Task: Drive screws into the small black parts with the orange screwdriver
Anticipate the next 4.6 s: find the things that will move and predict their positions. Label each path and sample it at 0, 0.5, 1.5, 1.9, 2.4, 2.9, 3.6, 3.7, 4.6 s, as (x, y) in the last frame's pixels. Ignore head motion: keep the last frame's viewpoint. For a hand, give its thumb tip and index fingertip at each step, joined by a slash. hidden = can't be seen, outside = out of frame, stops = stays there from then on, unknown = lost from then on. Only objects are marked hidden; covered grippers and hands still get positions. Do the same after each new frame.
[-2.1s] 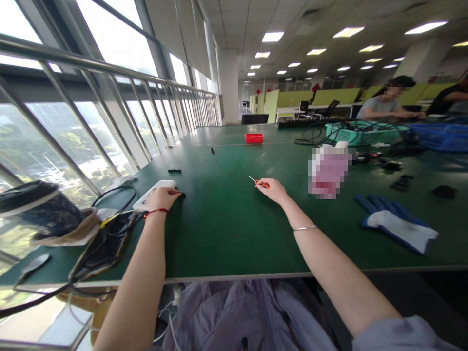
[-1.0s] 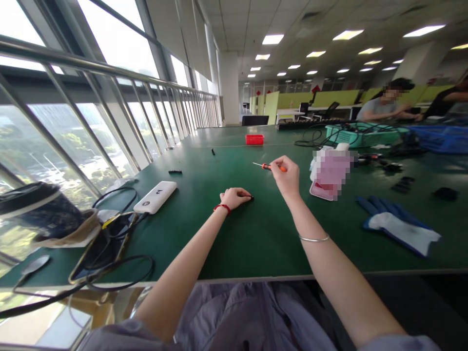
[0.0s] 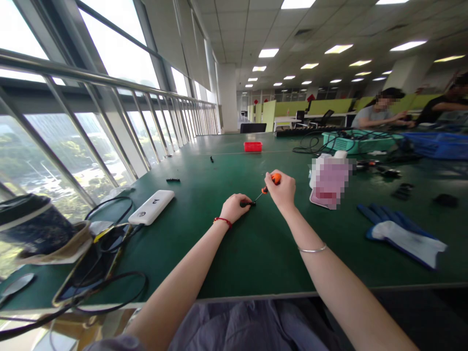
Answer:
right hand: (267, 173)/(270, 184) (267, 172)/(271, 184) (263, 176)/(266, 178) (261, 177)/(264, 180) (257, 181)/(261, 175) (259, 181)/(263, 172) (257, 182)/(260, 174) (257, 182)/(261, 174) (260, 179)/(263, 182)

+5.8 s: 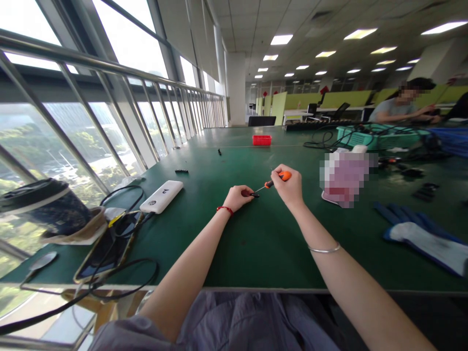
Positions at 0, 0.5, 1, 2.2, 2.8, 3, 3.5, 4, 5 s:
small black plastic part: (252, 194) (251, 194) hidden (252, 195) (252, 195) (252, 194) (252, 195) (253, 195) (254, 183)
right hand: (273, 173)/(275, 181) (271, 172)/(274, 180) (268, 172)/(272, 170) (265, 175)/(269, 170) (263, 176)/(270, 167) (264, 176)/(268, 166) (263, 178)/(269, 163) (263, 175)/(271, 169) (257, 186)/(257, 182)

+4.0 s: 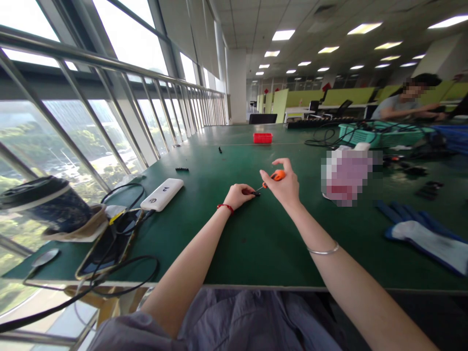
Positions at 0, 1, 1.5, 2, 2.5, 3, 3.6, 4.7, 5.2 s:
orange screwdriver: (271, 180) (267, 182) (266, 184) (266, 186) (267, 186) (266, 186) (262, 190) (267, 183) (266, 184)
small black plastic part: (253, 193) (255, 181) (256, 184) (256, 189) (257, 189) (255, 190) (252, 192) (255, 196) (254, 196)
left hand: (254, 197)/(255, 194) (255, 185)/(252, 182) (259, 188)/(256, 187) (258, 190)/(256, 190) (257, 189)/(258, 188) (254, 192)/(256, 190) (253, 196)/(255, 195) (252, 197)/(256, 187) (252, 197)/(255, 187)
right hand: (263, 173)/(271, 167) (257, 184)/(258, 180) (257, 187)/(258, 184) (257, 191)/(258, 188) (258, 190)/(259, 188) (257, 191)/(258, 188) (259, 196)/(256, 192) (263, 176)/(270, 184) (263, 176)/(269, 184)

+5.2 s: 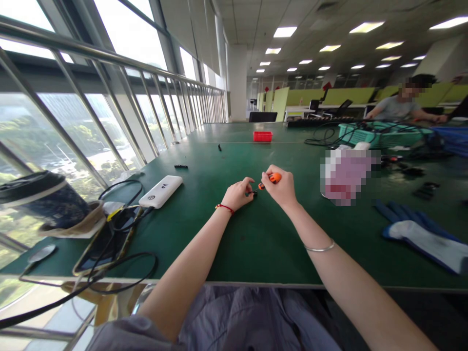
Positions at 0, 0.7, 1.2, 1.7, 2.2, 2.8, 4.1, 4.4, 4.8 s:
orange screwdriver: (266, 182) (260, 171) (270, 172) (272, 180) (271, 181) (267, 178) (275, 182) (267, 189) (271, 187)
right hand: (263, 174)/(269, 183) (252, 166)/(259, 165) (265, 163)/(267, 174) (268, 171)/(270, 182) (266, 173)/(268, 183) (263, 177)/(267, 171) (267, 182)/(266, 181) (261, 192)/(259, 190) (263, 190)/(261, 190)

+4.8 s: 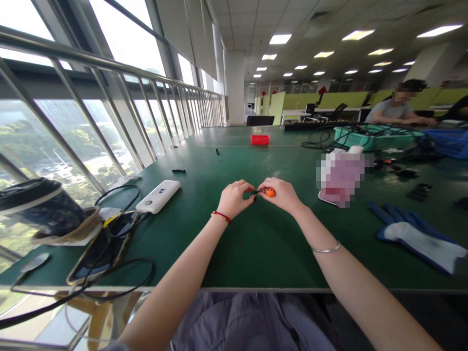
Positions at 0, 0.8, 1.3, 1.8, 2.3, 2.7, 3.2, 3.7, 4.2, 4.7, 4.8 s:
orange screwdriver: (268, 191) (280, 183) (277, 187) stops
small black plastic part: (254, 195) (251, 198) (184, 191) stops
left hand: (252, 196)/(253, 193) (253, 202)/(253, 201) (189, 191)/(185, 191) (183, 190)/(175, 193) (183, 191)/(172, 192) (183, 191)/(172, 192) (184, 191)/(174, 192) (183, 192)/(181, 192) stops
right hand: (261, 194)/(258, 194) (273, 182)/(274, 187) (268, 184)/(269, 190) stops

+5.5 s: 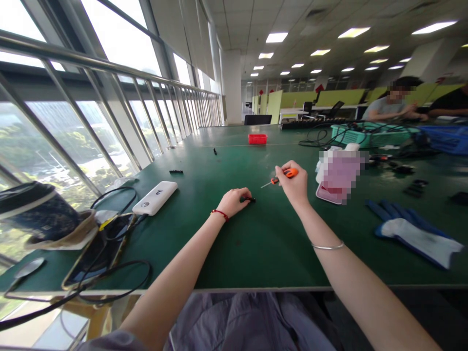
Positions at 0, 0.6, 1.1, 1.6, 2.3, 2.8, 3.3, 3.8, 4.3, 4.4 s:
right hand: (276, 168)/(281, 175) (271, 169)/(275, 179) stops

